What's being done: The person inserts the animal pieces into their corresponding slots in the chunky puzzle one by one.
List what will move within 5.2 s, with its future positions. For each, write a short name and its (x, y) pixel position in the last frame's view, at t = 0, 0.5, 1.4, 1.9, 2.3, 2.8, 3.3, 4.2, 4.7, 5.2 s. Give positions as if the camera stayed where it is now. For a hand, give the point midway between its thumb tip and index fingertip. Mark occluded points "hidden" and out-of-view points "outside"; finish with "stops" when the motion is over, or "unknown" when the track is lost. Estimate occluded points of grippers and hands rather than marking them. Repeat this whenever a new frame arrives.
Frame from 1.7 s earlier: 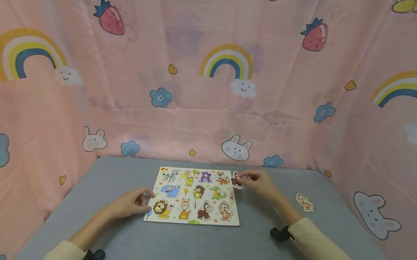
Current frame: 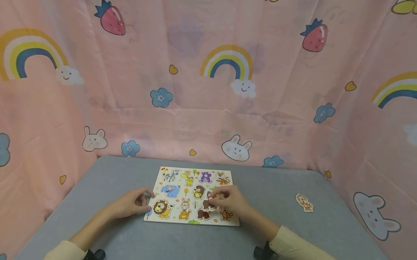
dark brown gorilla puzzle piece: (209, 204) (205, 211) stops
right hand: (215, 199) (211, 204) (210, 209) (210, 209) (210, 209) (211, 210) (211, 205) (243, 201) (267, 202) (296, 197)

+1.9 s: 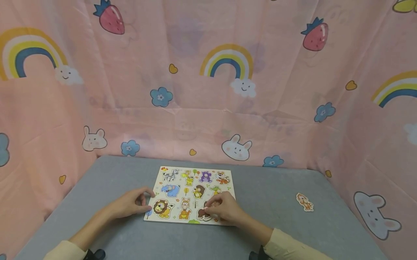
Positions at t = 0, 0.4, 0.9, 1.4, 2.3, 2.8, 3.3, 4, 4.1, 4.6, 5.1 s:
right hand: (210, 209) (210, 209) (211, 209) (211, 205) (243, 201) (267, 202) (297, 197) (314, 200) (314, 200) (314, 199) (311, 197)

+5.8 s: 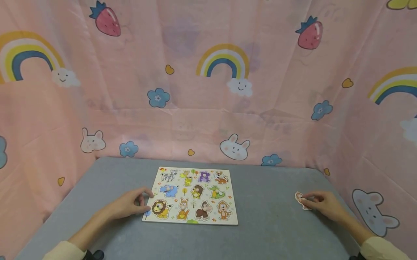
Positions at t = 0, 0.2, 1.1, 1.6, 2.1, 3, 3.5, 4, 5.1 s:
orange monkey puzzle piece: (303, 201) (303, 201) (283, 185) (263, 189) (252, 191) (234, 201) (228, 204) (226, 206) hidden
right hand: (306, 198) (306, 198) (288, 183) (267, 187) (256, 189) (238, 199) (232, 202) (230, 204) unknown

